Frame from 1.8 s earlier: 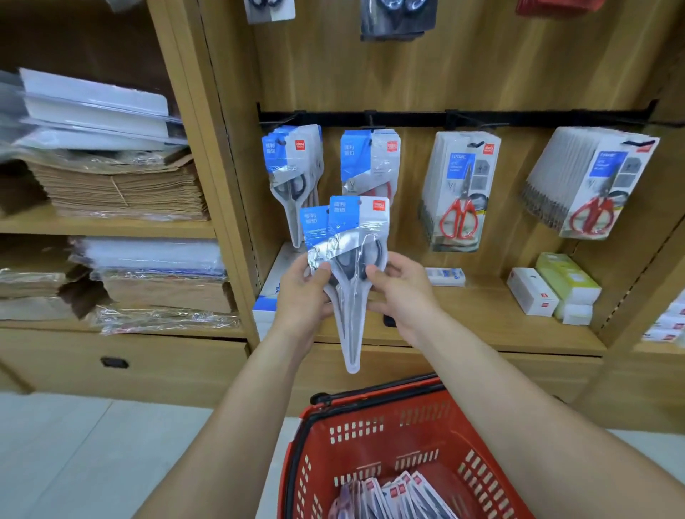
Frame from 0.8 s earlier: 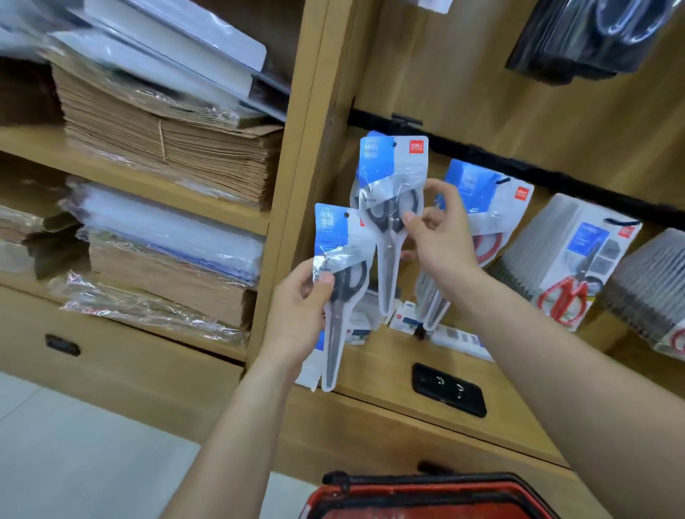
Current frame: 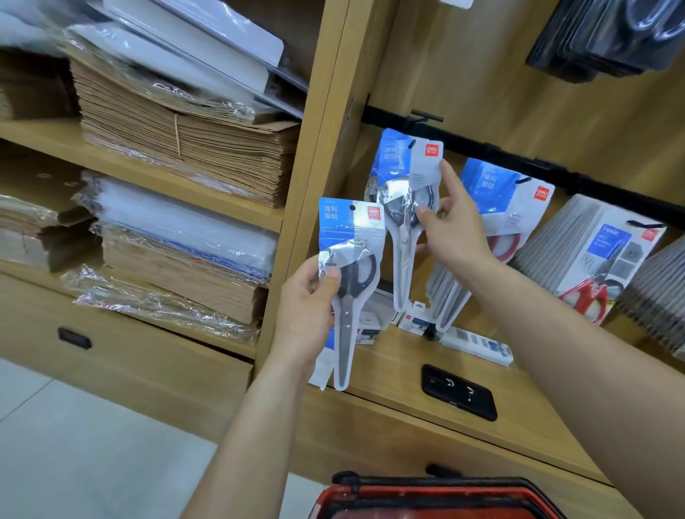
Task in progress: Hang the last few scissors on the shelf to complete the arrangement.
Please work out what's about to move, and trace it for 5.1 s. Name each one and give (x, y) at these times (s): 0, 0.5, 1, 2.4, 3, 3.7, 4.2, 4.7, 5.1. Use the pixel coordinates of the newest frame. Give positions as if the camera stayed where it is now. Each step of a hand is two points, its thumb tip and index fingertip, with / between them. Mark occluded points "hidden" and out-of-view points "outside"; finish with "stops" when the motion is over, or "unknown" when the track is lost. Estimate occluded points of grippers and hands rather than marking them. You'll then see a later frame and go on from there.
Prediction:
grey scissors in tapered pack: (409, 209) (399, 177) hidden hidden hidden hidden hidden hidden hidden
grey scissors in tapered pack: (349, 276) (364, 272) (407, 201) hidden hidden hidden hidden hidden hidden
left hand: (333, 266)/(346, 250) (344, 267)/(354, 250) (348, 274)/(336, 246) outside outside outside outside outside outside
right hand: (421, 206)/(444, 158) (375, 219)/(384, 196) (427, 160)/(444, 134) outside outside outside outside outside outside

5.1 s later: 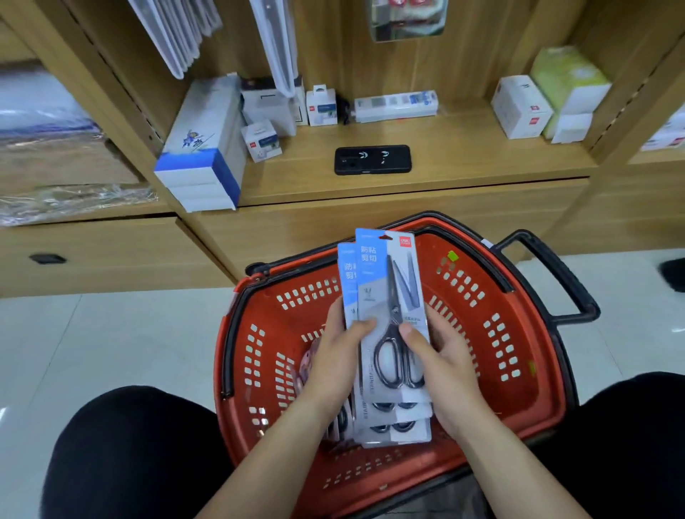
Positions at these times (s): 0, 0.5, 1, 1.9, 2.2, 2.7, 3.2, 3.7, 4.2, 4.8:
black scissors on blue-grey card: (392, 316) (427, 297) (389, 279) hidden hidden hidden hidden hidden hidden hidden
black scissors on blue-grey card: hidden (365, 316) (338, 255) hidden hidden hidden hidden hidden hidden hidden
left hand: (375, 319)/(367, 290) (382, 317)/(366, 298) (364, 284)/(337, 253) unknown
right hand: (401, 325)/(399, 298) (431, 307)/(429, 289) (394, 298)/(397, 281) unknown

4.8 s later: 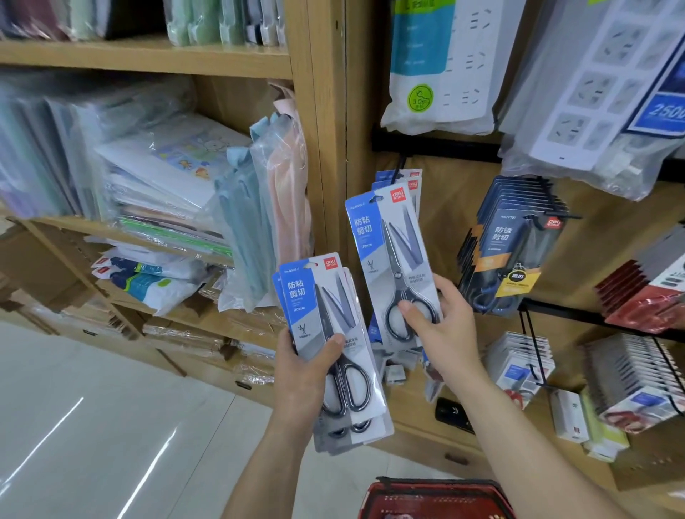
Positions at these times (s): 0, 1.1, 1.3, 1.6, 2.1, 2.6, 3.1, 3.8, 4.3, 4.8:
black scissors on blue-grey card: (394, 268) (391, 232) (391, 232) (391, 232) (391, 232) hidden hidden hidden hidden hidden
black scissors on blue-grey card: (332, 342) (333, 330) (349, 323) (368, 314) (389, 291) (404, 270) (403, 237) (393, 224) hidden hidden
black scissors on blue-grey card: hidden hidden hidden (343, 354) (357, 351) (352, 351) (351, 353) (394, 321) (402, 274) (401, 251)
black scissors on blue-grey card: hidden hidden hidden hidden hidden hidden hidden (360, 362) (354, 355) (347, 354)
black scissors on blue-grey card: hidden hidden hidden (313, 315) (318, 307) (312, 311) (306, 312) (328, 312) (317, 315) (310, 317)
left hand: (339, 336)/(315, 319) (348, 326)/(325, 310) (338, 315)/(330, 312) (342, 320)/(335, 313) (340, 314)/(333, 305) (332, 315)/(325, 312) (327, 318)/(320, 316) (360, 342)/(342, 322) (341, 335)/(335, 325) (336, 335)/(328, 326)
right hand: (401, 304)/(412, 276) (344, 368)/(356, 323) (369, 349)/(379, 327) (385, 338)/(390, 335) (405, 315)/(404, 313) (421, 292)/(421, 291) (401, 278)/(414, 274) (412, 339)/(414, 338) (421, 291)/(426, 290) (415, 268)/(421, 273)

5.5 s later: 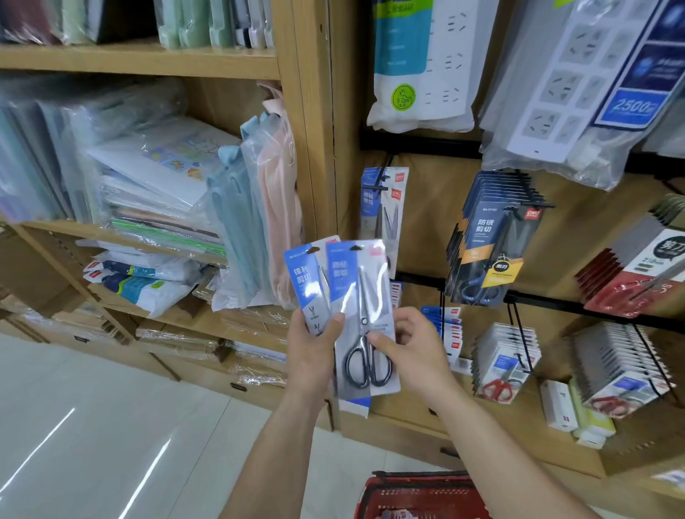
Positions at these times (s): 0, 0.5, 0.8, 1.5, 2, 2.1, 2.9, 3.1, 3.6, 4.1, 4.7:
black scissors on blue-grey card: (363, 319) (387, 261) (384, 252) (376, 225) hidden hidden hidden hidden hidden hidden hidden
black scissors on blue-grey card: (319, 305) (322, 326) (320, 328) (329, 321) (390, 270) (391, 271) (380, 231) (380, 231) hidden hidden hidden
left hand: (339, 314)/(330, 303) (324, 322)/(313, 312) (322, 324)/(311, 315) (330, 318)/(321, 307) (347, 304)/(336, 285) (343, 306)/(338, 291) (347, 322)/(344, 312) (369, 351)/(358, 338) outside/(399, 506) outside outside
right hand: (367, 333)/(381, 318) (396, 272)/(408, 256) (395, 266)/(409, 239) (378, 279)/(388, 266) (394, 300)/(408, 270) (396, 297)/(408, 267) (393, 268)/(421, 244) (406, 334)/(418, 321) outside outside outside

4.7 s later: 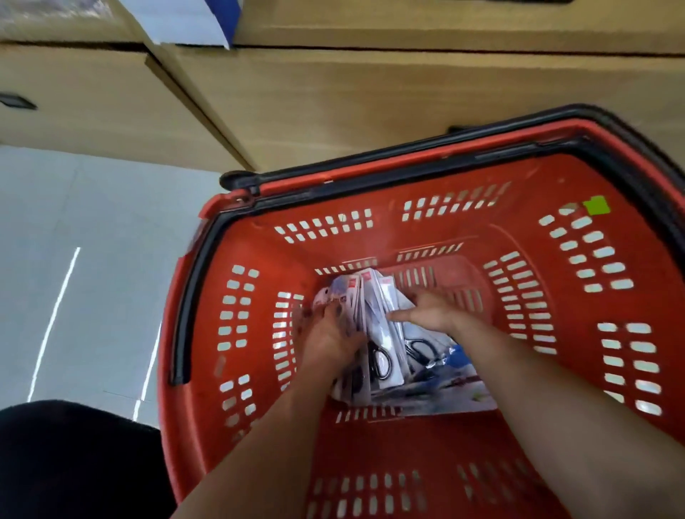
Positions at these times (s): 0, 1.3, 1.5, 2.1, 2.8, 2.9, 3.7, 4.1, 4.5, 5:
light blue children's scissors pack: hidden (376, 325) (383, 324) (396, 325) (375, 366) (367, 370) (369, 351) (334, 330) (345, 336) (376, 294)
bunch of black scissors packs: (372, 337) (373, 368) (378, 369) (392, 391) (383, 513) outside (368, 499) (341, 465) (355, 470) (370, 404)
black scissors on blue-grey card: hidden hidden hidden hidden hidden (490, 411) (501, 377) (533, 371) (543, 360) (472, 365)
left hand: (366, 326)/(342, 304) (378, 325)/(360, 322) (388, 326)/(373, 312) (396, 329)/(390, 308) (348, 364)/(353, 330) (336, 367)/(344, 332) (338, 341)/(349, 305) (303, 323)/(313, 286) (314, 331)/(322, 288) (371, 283)/(349, 252)
right hand: (383, 314)/(402, 288) (392, 316)/(395, 305) (401, 311)/(393, 308) (401, 317)/(405, 290) (476, 383)/(442, 319) (474, 398)/(442, 330) (546, 329)/(438, 323) (520, 347)/(498, 316) (567, 305)/(534, 275) (406, 339)/(414, 295)

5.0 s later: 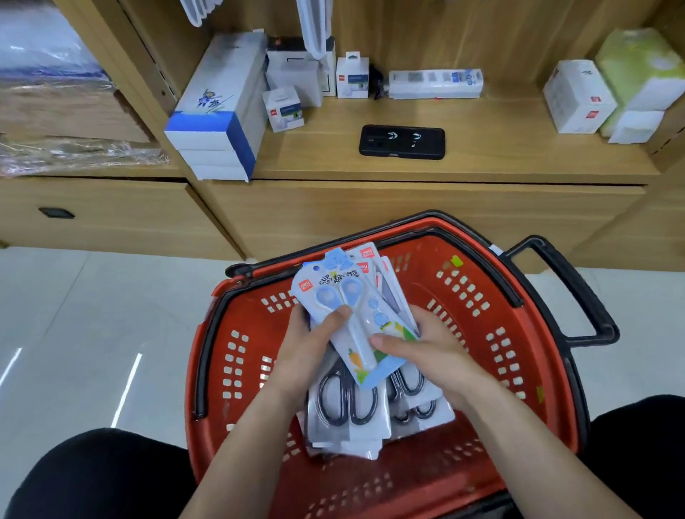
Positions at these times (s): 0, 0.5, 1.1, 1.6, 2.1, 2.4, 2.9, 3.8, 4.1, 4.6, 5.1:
light blue children's scissors pack: (351, 317) (383, 179) hidden hidden hidden hidden hidden hidden hidden hidden hidden
bunch of black scissors packs: (353, 377) (321, 306) hidden hidden hidden hidden hidden hidden hidden hidden hidden
left hand: (348, 309)/(333, 296) (340, 251)/(324, 227) unknown
right hand: (371, 339)/(374, 315) (419, 240)/(417, 218) unknown

